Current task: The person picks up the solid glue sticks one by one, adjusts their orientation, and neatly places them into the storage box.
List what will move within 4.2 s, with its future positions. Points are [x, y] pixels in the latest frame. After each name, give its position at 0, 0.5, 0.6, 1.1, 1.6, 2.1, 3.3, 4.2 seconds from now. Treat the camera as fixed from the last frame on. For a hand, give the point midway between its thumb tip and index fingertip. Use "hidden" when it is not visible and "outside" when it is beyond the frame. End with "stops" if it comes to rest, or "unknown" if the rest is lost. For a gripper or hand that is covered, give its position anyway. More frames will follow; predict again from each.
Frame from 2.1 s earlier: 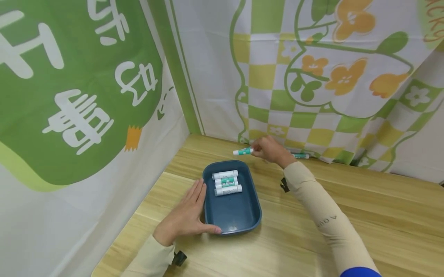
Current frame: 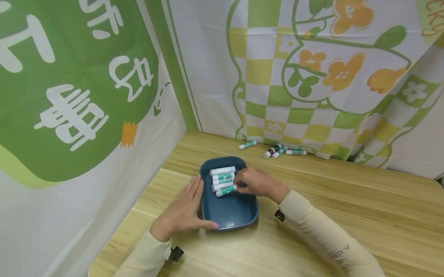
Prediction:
right hand: [229, 187] [231, 190] [231, 190] [229, 189] [237, 163] [248, 149] [248, 146] [247, 146]

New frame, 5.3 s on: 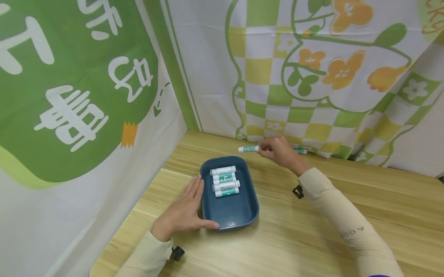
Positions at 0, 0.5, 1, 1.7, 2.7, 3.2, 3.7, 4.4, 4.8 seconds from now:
white and green glue stick: [249, 149] [241, 162] [234, 180] [227, 196] stops
right hand: [250, 151] [244, 163] [235, 179] [227, 193] [233, 194] [232, 193] [231, 190] [259, 167] [277, 161]

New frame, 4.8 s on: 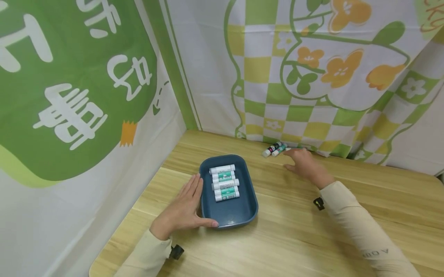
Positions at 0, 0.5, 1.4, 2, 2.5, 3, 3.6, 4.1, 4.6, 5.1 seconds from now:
white and green glue stick: [295, 148] [295, 148] [295, 149] [294, 150] [297, 150] [293, 153] [274, 159] [258, 169] [240, 187] [228, 198]
right hand: [276, 160] [292, 154] [295, 154] [293, 154] [294, 153] [291, 157] [272, 162] [259, 171] [242, 187] [230, 197]

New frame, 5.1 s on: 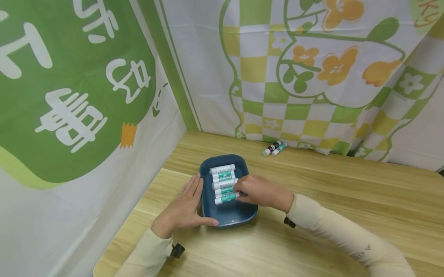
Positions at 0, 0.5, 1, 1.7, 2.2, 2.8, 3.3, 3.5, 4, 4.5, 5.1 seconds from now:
right hand: [229, 196] [229, 197] [230, 197] [230, 192] [244, 168] [276, 153] [279, 151] [277, 151] [277, 150] [277, 149] [281, 155]

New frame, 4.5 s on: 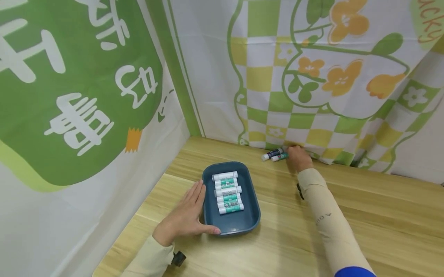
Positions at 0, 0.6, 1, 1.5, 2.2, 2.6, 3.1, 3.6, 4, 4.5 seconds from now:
white and green glue stick: [280, 157] [282, 159] [284, 161] [281, 165] [271, 166] [258, 171] [240, 188] [230, 208] [229, 212] [228, 215]
right hand: [280, 157] [284, 163] [283, 163] [281, 166] [271, 169] [260, 175] [241, 189] [232, 205] [231, 209] [234, 214]

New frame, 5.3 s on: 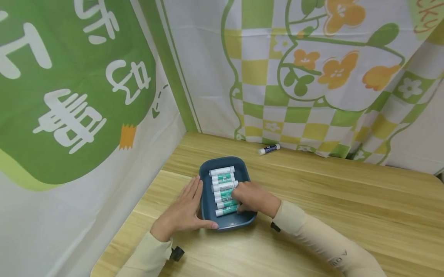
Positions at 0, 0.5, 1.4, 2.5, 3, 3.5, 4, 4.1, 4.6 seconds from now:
dark navy glue stick with white cap: [269, 148] [269, 148] [269, 148] [269, 149] [268, 148] [267, 151] [260, 158] [259, 160] [249, 174]
right hand: [232, 207] [232, 191] [267, 152] [271, 153] [267, 151] [267, 153] [261, 160] [259, 163] [251, 177]

